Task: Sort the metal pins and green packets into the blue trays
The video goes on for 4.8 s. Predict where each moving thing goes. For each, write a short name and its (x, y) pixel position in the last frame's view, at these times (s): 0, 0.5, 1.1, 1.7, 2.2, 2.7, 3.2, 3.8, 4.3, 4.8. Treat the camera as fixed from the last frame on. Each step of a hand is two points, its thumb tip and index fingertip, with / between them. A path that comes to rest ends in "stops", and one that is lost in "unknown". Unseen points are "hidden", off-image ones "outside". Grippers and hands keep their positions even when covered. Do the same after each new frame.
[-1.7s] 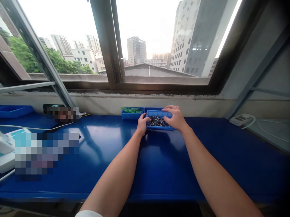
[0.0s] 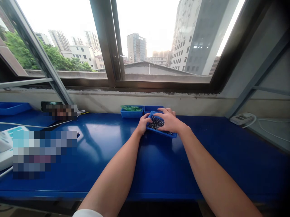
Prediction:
blue tray full of metal pins: (160, 125) (161, 126) (161, 128) (158, 130) (156, 134) (156, 138) (157, 140) (156, 141) (153, 143) (153, 144)
left hand: (151, 121)/(154, 114) (151, 121)/(156, 115) (151, 122)/(157, 116) (148, 122)/(153, 119) (146, 123)/(153, 120) (150, 121)/(151, 124) (152, 119)/(152, 123) (153, 120)/(153, 124) (152, 120)/(149, 125) (152, 122)/(149, 125)
right hand: (158, 128)/(153, 116) (158, 124)/(156, 116) (161, 123)/(155, 117) (163, 123)/(155, 118) (159, 123)/(154, 111) (155, 126)/(152, 111) (151, 131)/(151, 117) (156, 129)/(151, 118) (147, 136)/(146, 140) (151, 137)/(146, 138)

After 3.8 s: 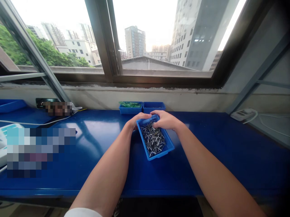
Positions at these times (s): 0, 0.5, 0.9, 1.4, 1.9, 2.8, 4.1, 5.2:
blue tray full of metal pins: (155, 138) (152, 140) (152, 140) (152, 141) (152, 141) (154, 137) (156, 110) (180, 112)
right hand: (155, 126)/(150, 115) (146, 133)/(144, 136) (149, 134)/(144, 135) (147, 134)/(143, 133) (147, 136)/(145, 134) (151, 120)/(151, 121) (156, 119)/(159, 102) (182, 112)/(189, 105)

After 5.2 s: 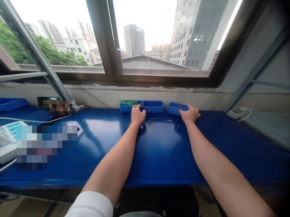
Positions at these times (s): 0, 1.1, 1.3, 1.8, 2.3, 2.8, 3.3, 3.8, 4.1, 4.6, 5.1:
blue tray full of metal pins: (178, 110) (174, 107) stops
metal pin: (169, 121) (169, 121) (169, 121) (169, 121) (165, 120) (161, 118) (157, 117) (157, 112) (157, 112) (156, 112) (157, 109)
left hand: (143, 110)/(143, 106) (142, 111)/(137, 106) (143, 111)/(137, 105) (143, 112)/(135, 106) (155, 117)/(154, 114) (156, 119)/(154, 117) (155, 119)/(155, 115) (157, 114)/(159, 114) (156, 114)/(158, 113) (155, 114)/(156, 114) (149, 112)/(150, 109)
right hand: (180, 110)/(186, 103) (177, 110)/(184, 103) (178, 108)/(183, 101) (160, 108)/(155, 97) (165, 118)/(167, 116) (163, 121)/(159, 119) (160, 118)/(156, 118) (157, 113)/(158, 113) (157, 113)/(157, 114) (158, 113)/(157, 112) (159, 114)/(157, 109)

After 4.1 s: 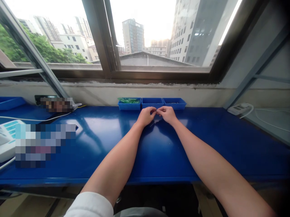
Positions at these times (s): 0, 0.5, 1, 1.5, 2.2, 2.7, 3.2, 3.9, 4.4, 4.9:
left hand: (156, 112)/(158, 111) (155, 111)/(156, 111) (149, 109)/(150, 107) (148, 112)/(149, 111) (149, 113)/(150, 112) (152, 114)/(152, 113) (150, 113)/(151, 112) (142, 112)/(145, 108) (144, 113)/(147, 110) (145, 112)/(147, 111)
right hand: (157, 111)/(157, 111) (157, 111)/(156, 109) (159, 111)/(157, 106) (159, 111)/(160, 103) (159, 112)/(161, 103) (162, 115)/(161, 114) (163, 112)/(163, 110) (169, 113)/(165, 107) (153, 116)/(154, 111) (152, 116)/(154, 110)

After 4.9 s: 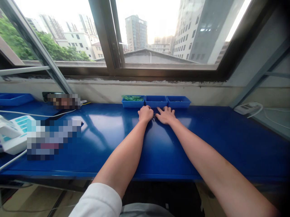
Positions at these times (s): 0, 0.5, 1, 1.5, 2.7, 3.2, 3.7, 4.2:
metal pin: (156, 114) (158, 113) (160, 113) (159, 109) (160, 105) hidden hidden hidden
left hand: (148, 110)/(151, 109) (149, 110)/(151, 109) (150, 111)/(153, 111) (158, 111)/(161, 110) (156, 108)/(156, 108) (152, 110)/(154, 108) (149, 108)/(151, 107) (149, 108)/(150, 106)
right hand: (156, 114)/(158, 108) (157, 112)/(158, 109) (161, 113)/(161, 114) (159, 108)/(159, 110) (162, 104)/(160, 105) (163, 108)/(164, 99) (155, 117)/(155, 109) (152, 119)/(150, 118)

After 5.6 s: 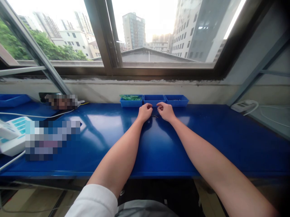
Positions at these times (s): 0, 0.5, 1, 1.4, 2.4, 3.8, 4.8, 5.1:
metal pin: (155, 116) (155, 116) (155, 116) (155, 116) (156, 114) (158, 106) (162, 98) hidden
left hand: (151, 109)/(153, 106) (155, 107)/(157, 107) (155, 107)/(153, 103) (147, 107)/(147, 105) (148, 111)/(148, 112) (157, 109)/(158, 110) (150, 109)/(152, 106) (151, 110)/(152, 108)
right hand: (159, 109)/(156, 107) (157, 106)/(156, 104) (159, 107)/(157, 102) (160, 109)/(160, 97) (157, 115)/(156, 115) (158, 106)/(159, 109) (162, 105)/(162, 98) (160, 109)/(160, 100)

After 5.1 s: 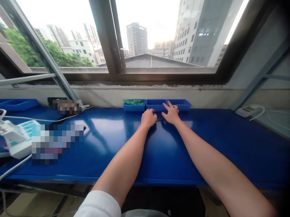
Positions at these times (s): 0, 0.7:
right hand: (162, 113)/(163, 104) (161, 118)/(160, 118)

